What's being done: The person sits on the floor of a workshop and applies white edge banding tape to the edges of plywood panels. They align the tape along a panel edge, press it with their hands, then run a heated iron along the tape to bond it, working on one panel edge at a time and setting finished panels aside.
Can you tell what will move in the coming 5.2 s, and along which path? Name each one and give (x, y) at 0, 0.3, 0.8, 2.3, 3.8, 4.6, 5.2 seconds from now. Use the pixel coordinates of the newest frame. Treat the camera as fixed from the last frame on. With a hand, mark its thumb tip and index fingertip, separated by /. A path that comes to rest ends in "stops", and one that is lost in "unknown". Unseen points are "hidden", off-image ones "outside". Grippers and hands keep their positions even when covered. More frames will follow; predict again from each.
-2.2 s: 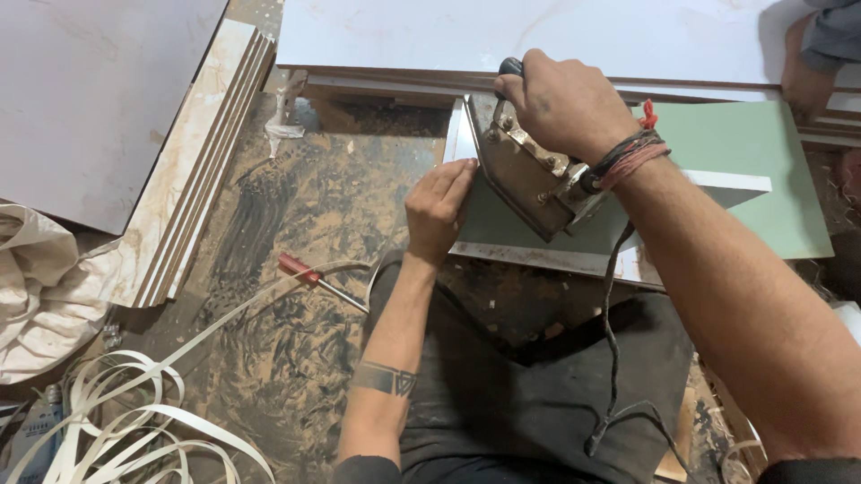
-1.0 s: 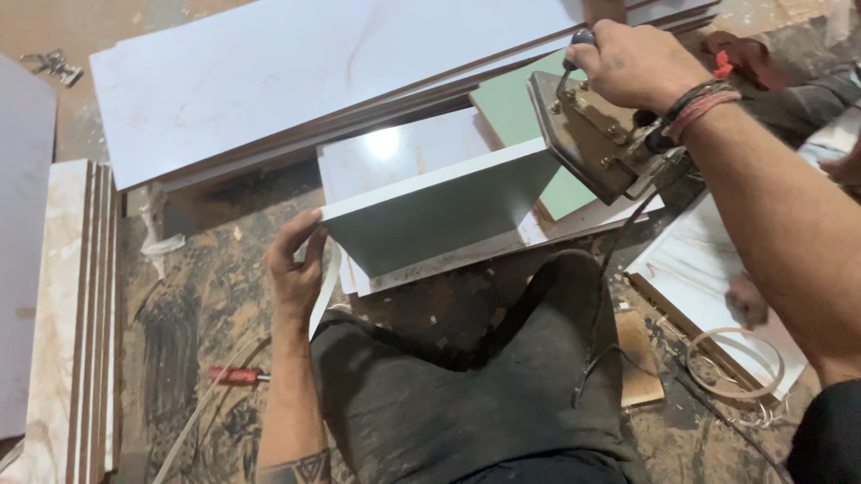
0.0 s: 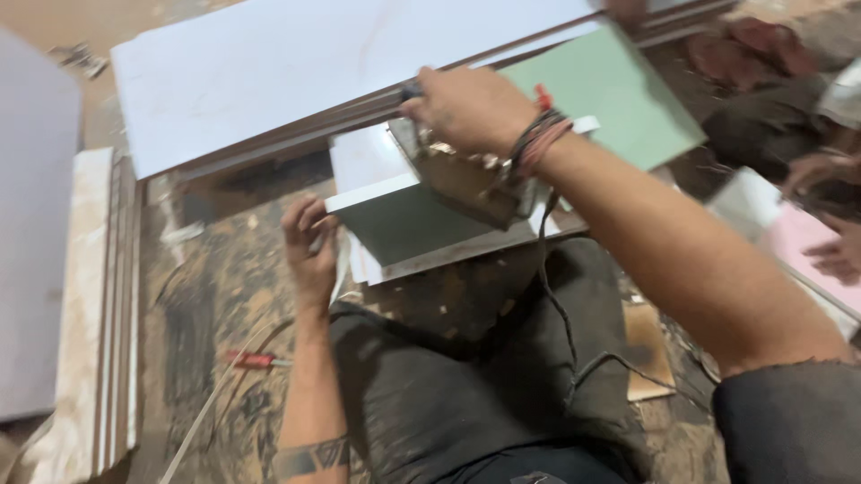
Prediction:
metal clothes iron with black handle: (464, 168) (675, 156) outside (653, 322) stops
green laminated panel with white edges: (430, 215) (436, 198) (412, 194) (421, 204) (484, 196) (478, 189) (471, 226)
white edge banding tape: (339, 269) (326, 296) (321, 307) (321, 307) (321, 307) (332, 267) (331, 290)
left hand: (335, 222)/(312, 202) (303, 229)/(294, 214) (283, 228)/(287, 214) (280, 246)/(279, 230) (357, 223)/(348, 206) (392, 144)/(365, 136) (595, 141)/(565, 98)
right hand: (413, 106)/(441, 96) (647, 111)/(653, 122) outside outside (426, 165)/(404, 156) (544, 169)/(557, 130) (556, 208)/(568, 180)

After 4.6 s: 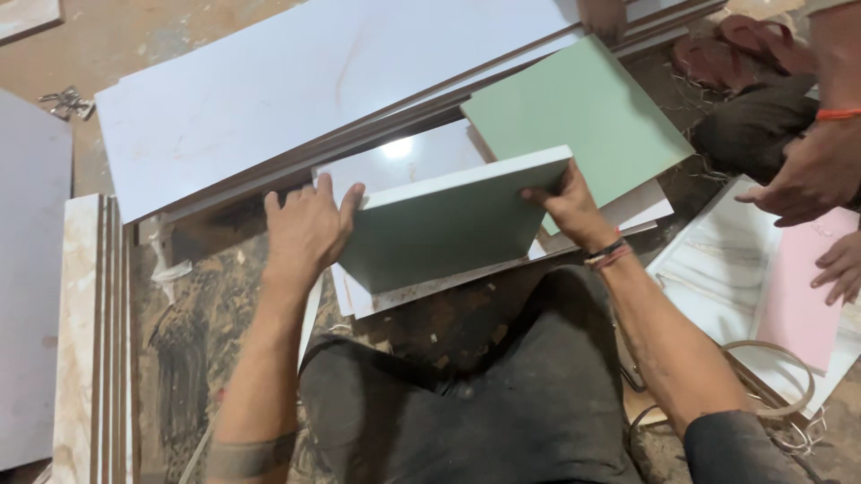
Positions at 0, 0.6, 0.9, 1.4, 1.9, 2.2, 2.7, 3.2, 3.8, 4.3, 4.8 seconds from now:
green laminated panel with white edges: (455, 222) (451, 258) (457, 251) (461, 252) (459, 261) (451, 248) (449, 253) (450, 249) (430, 234) (451, 253) (427, 264)
white edge banding tape: (311, 309) (312, 332) (309, 343) (314, 310) (316, 324) (312, 342) (317, 346) (314, 342) (319, 335) stops
small black scraper blade: hidden hidden hidden hidden hidden hidden hidden hidden (573, 349) (591, 318) (587, 220)
left hand: (360, 187)/(335, 177) (568, 173)/(537, 126) (320, 217)/(310, 196) (460, 214)/(424, 159) (509, 201)/(481, 153) (362, 220)/(355, 209) (357, 213)/(356, 207) (359, 212)/(352, 205) (343, 201)/(336, 195) (447, 235)/(439, 189) (505, 221)/(568, 177)
right hand: (523, 195)/(534, 156) (538, 236)/(549, 207) (537, 228)/(551, 202) (535, 230)/(547, 203) (534, 231)/(541, 205) (527, 223)/(531, 194) (584, 183)/(577, 185) (583, 182)/(575, 182) (564, 362)/(578, 339) (582, 323)/(587, 314) (595, 232)/(597, 197)

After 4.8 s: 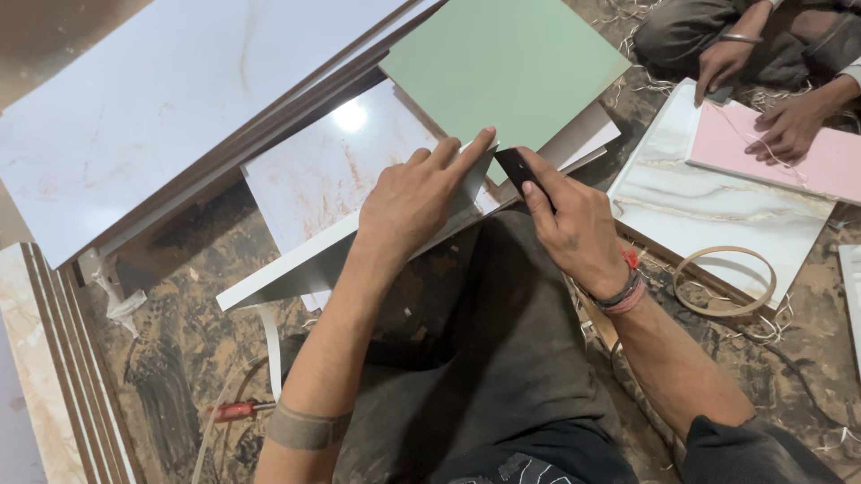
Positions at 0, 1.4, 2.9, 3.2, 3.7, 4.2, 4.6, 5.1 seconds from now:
green laminated panel with white edges: (363, 249) (356, 246) (385, 224) (380, 221) (380, 205) (373, 233) (365, 232) (368, 237)
white edge banding tape: (272, 347) (272, 347) (255, 360) (275, 388) (166, 400) (281, 234) (282, 251) (259, 264)
small black scraper blade: (515, 168) (540, 186) hidden hidden hidden hidden hidden hidden
left hand: (437, 185)/(489, 125) (443, 178)/(483, 119) (307, 262)/(264, 220) (319, 268)/(300, 258) (355, 198)/(337, 179) (246, 269)/(242, 250) (249, 290)/(230, 270) (405, 194)/(396, 171)
right hand: (526, 179)/(521, 142) (547, 200)/(548, 182) (437, 108)/(441, 114) (377, 224)/(365, 183) (451, 169)/(442, 135) (456, 150)/(450, 125) (452, 149)/(443, 132) (448, 152)/(441, 134)

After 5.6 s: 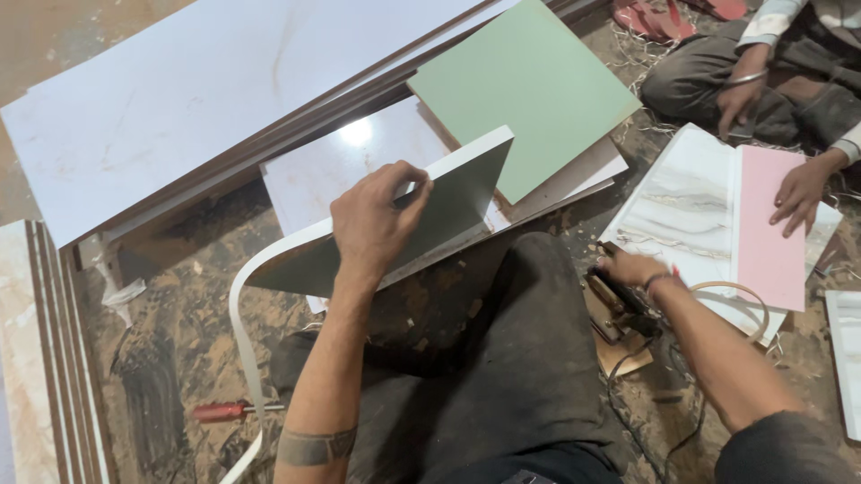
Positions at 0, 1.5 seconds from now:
metal clothes iron with black handle: (619, 301) (453, 164)
green laminated panel with white edges: (410, 222) (396, 237)
white edge banding tape: (289, 242) (264, 262)
left hand: (429, 182)/(421, 182) (398, 199)/(392, 196)
right hand: (588, 252)/(604, 249) (403, 87)/(432, 80)

